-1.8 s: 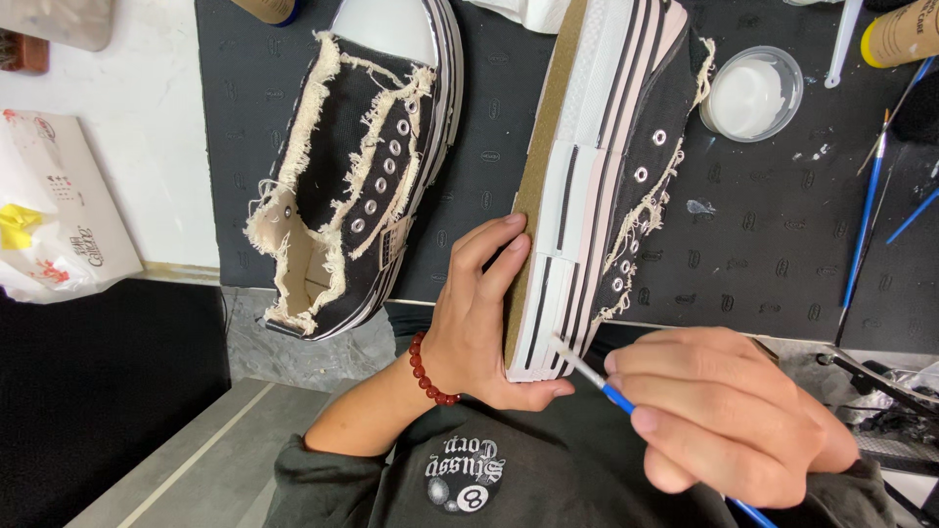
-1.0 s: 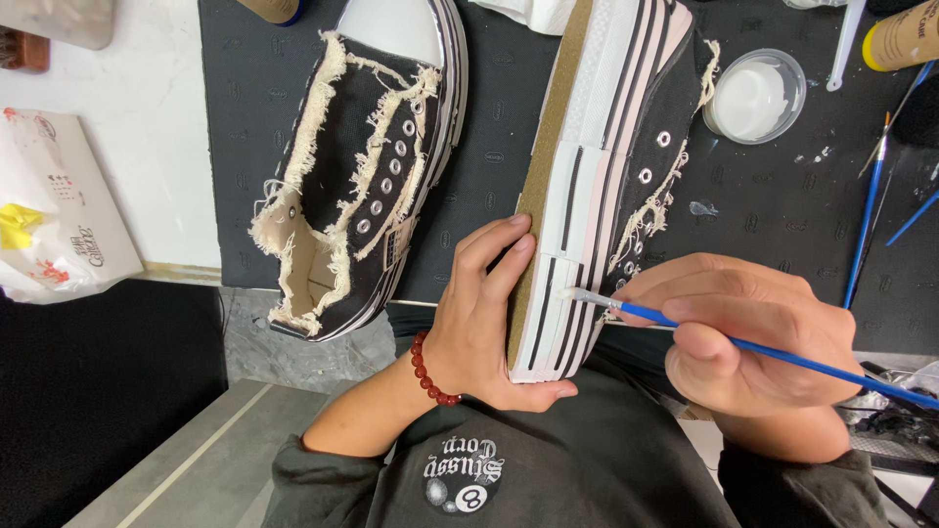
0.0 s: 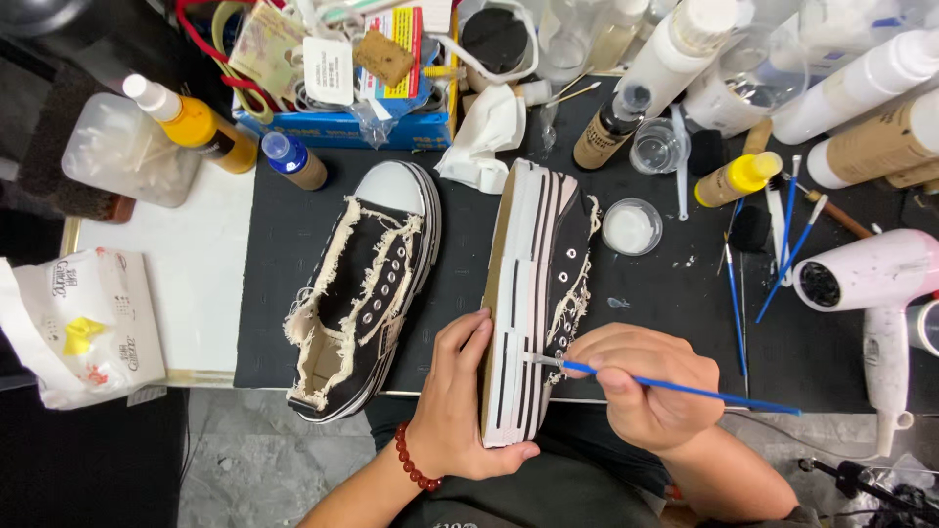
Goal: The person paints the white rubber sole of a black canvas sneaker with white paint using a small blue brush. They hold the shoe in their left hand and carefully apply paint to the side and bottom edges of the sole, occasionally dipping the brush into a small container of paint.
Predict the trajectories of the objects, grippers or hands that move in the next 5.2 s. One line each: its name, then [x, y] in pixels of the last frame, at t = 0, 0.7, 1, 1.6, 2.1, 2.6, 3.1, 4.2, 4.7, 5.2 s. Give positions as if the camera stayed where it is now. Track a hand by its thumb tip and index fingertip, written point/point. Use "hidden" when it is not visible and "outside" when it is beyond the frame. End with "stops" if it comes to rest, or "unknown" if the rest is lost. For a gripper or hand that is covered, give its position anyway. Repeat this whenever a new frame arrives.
small blue paintbrush: [663, 384] [662, 302] [653, 316] [641, 318] [644, 301] [639, 342] [639, 375] [639, 393] [640, 398] [639, 416]
right hand: [605, 365]/[597, 358] [622, 306]/[611, 315] [615, 323]/[607, 317] [608, 316]/[601, 310] [626, 299]/[609, 305] [616, 334]/[600, 328] [596, 362]/[589, 351] [569, 377]/[569, 359] [570, 378]/[571, 355] [563, 392]/[567, 371]

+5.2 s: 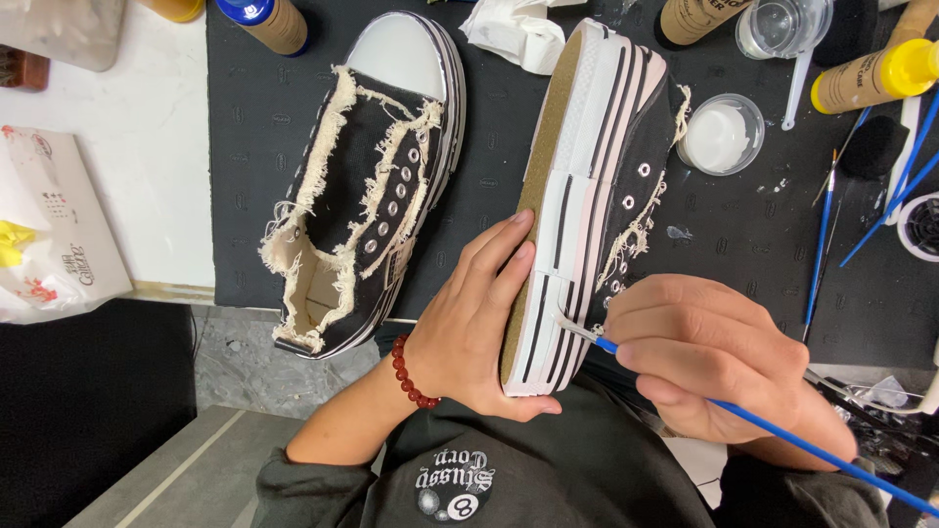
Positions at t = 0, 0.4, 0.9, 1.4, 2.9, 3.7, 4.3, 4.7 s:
small blue paintbrush: [745, 415] [749, 382] [749, 378] [744, 407] [747, 344] [742, 379] stops
right hand: [637, 370]/[637, 335] [644, 346]/[642, 312] [651, 336]/[647, 310] [638, 362]/[641, 328] [690, 341]/[667, 324] [668, 334]/[670, 312] [662, 329]/[666, 309] [656, 331]/[661, 303]

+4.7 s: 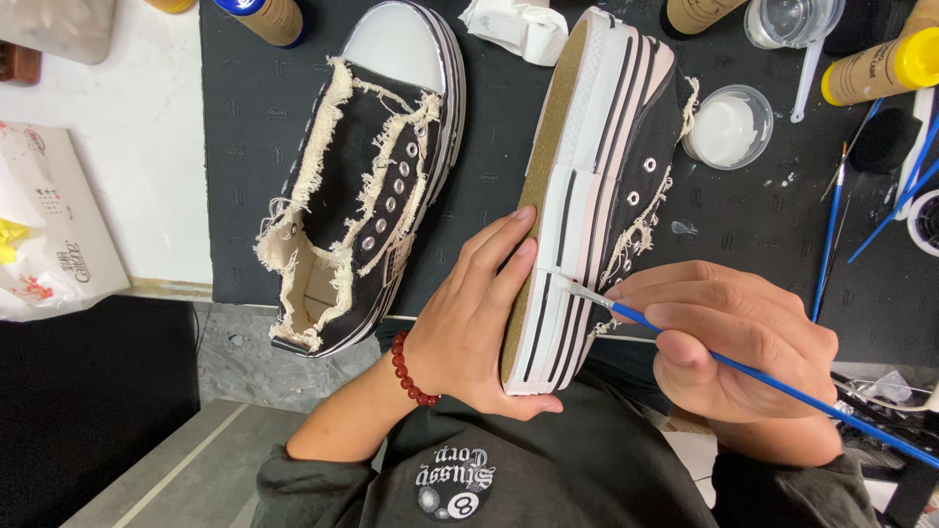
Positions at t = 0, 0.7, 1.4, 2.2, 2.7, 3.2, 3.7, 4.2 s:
small blue paintbrush: [748, 373] [749, 364] [698, 469] [694, 456] [689, 458] [675, 482] [679, 481] [670, 483]
right hand: [662, 329]/[666, 300] [669, 334]/[659, 305] [640, 463]/[636, 403] [620, 423]/[626, 387] [618, 430]/[623, 386] [611, 464]/[622, 409] [632, 492]/[641, 418] [622, 512]/[631, 416]

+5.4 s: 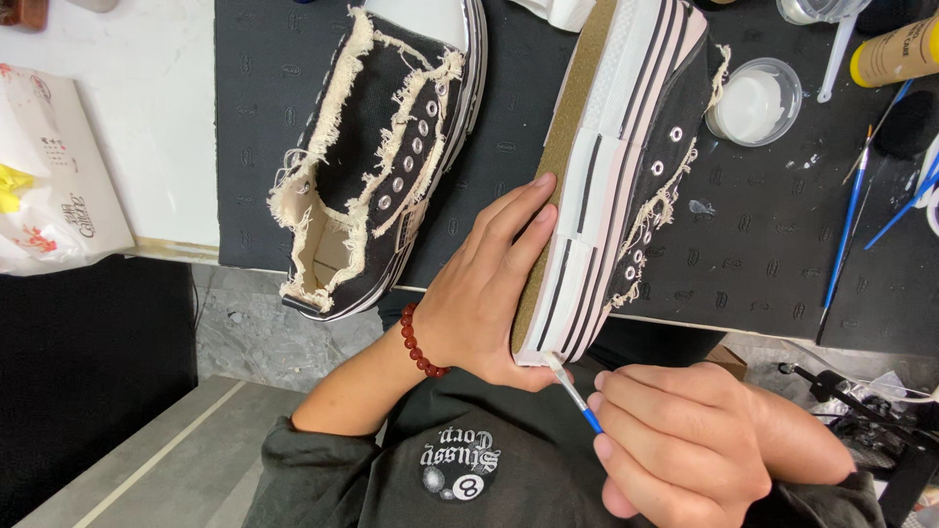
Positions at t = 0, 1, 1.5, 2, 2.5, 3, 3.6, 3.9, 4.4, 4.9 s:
small blue paintbrush: [634, 480] [710, 446] [683, 451] [703, 453] [717, 451] [776, 352] [767, 335] [767, 332] [769, 313] [770, 316]
right hand: [599, 514]/[607, 430] [661, 449]/[647, 382] [644, 462]/[642, 388] [661, 459]/[655, 385] [644, 438]/[634, 380] [720, 337]/[704, 288] [689, 305]/[678, 280] [719, 308]/[698, 278] [739, 286]/[711, 269] [724, 285]/[697, 272]

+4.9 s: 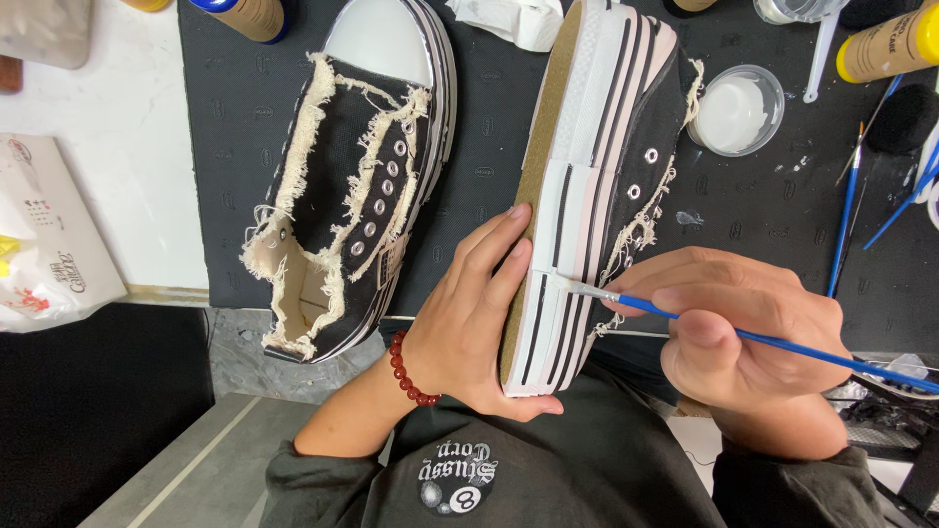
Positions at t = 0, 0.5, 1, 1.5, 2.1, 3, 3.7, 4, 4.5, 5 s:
small blue paintbrush: [754, 337] [753, 356] [753, 346] [754, 345] [752, 361] [710, 456] [721, 448] [660, 484] [640, 486] [636, 491]
right hand: [703, 309]/[681, 289] [692, 320]/[667, 299] [697, 309]/[672, 292] [701, 321]/[679, 296] [679, 335]/[664, 302] [652, 445]/[643, 384] [657, 449]/[653, 376] [632, 515]/[623, 407] [612, 524]/[616, 424] outside/[614, 438]

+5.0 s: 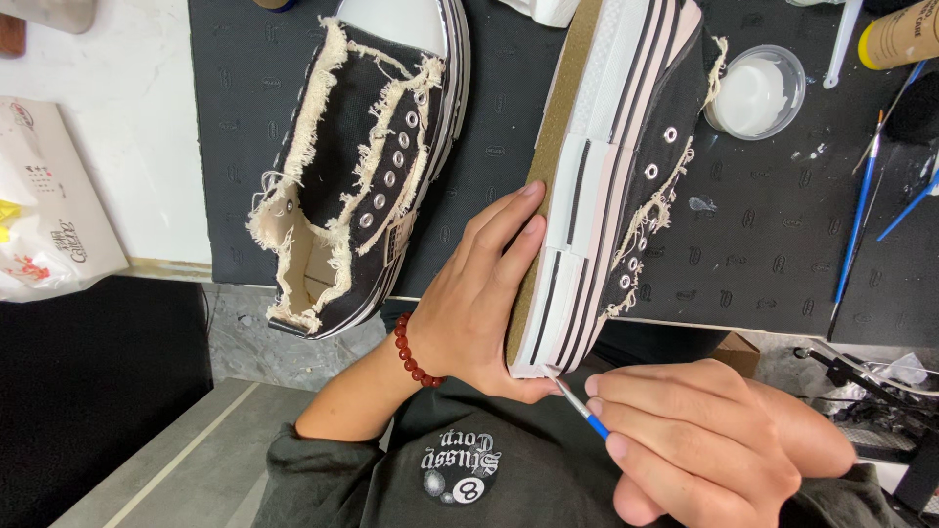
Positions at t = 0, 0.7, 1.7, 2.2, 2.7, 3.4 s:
small blue paintbrush: [646, 477] [680, 460] [626, 479] [612, 475] [611, 473] [655, 452]
right hand: [612, 517]/[623, 423] [650, 497]/[634, 402] [602, 525]/[618, 439] [581, 505]/[607, 436] [576, 503]/[604, 438] [637, 485]/[643, 416]

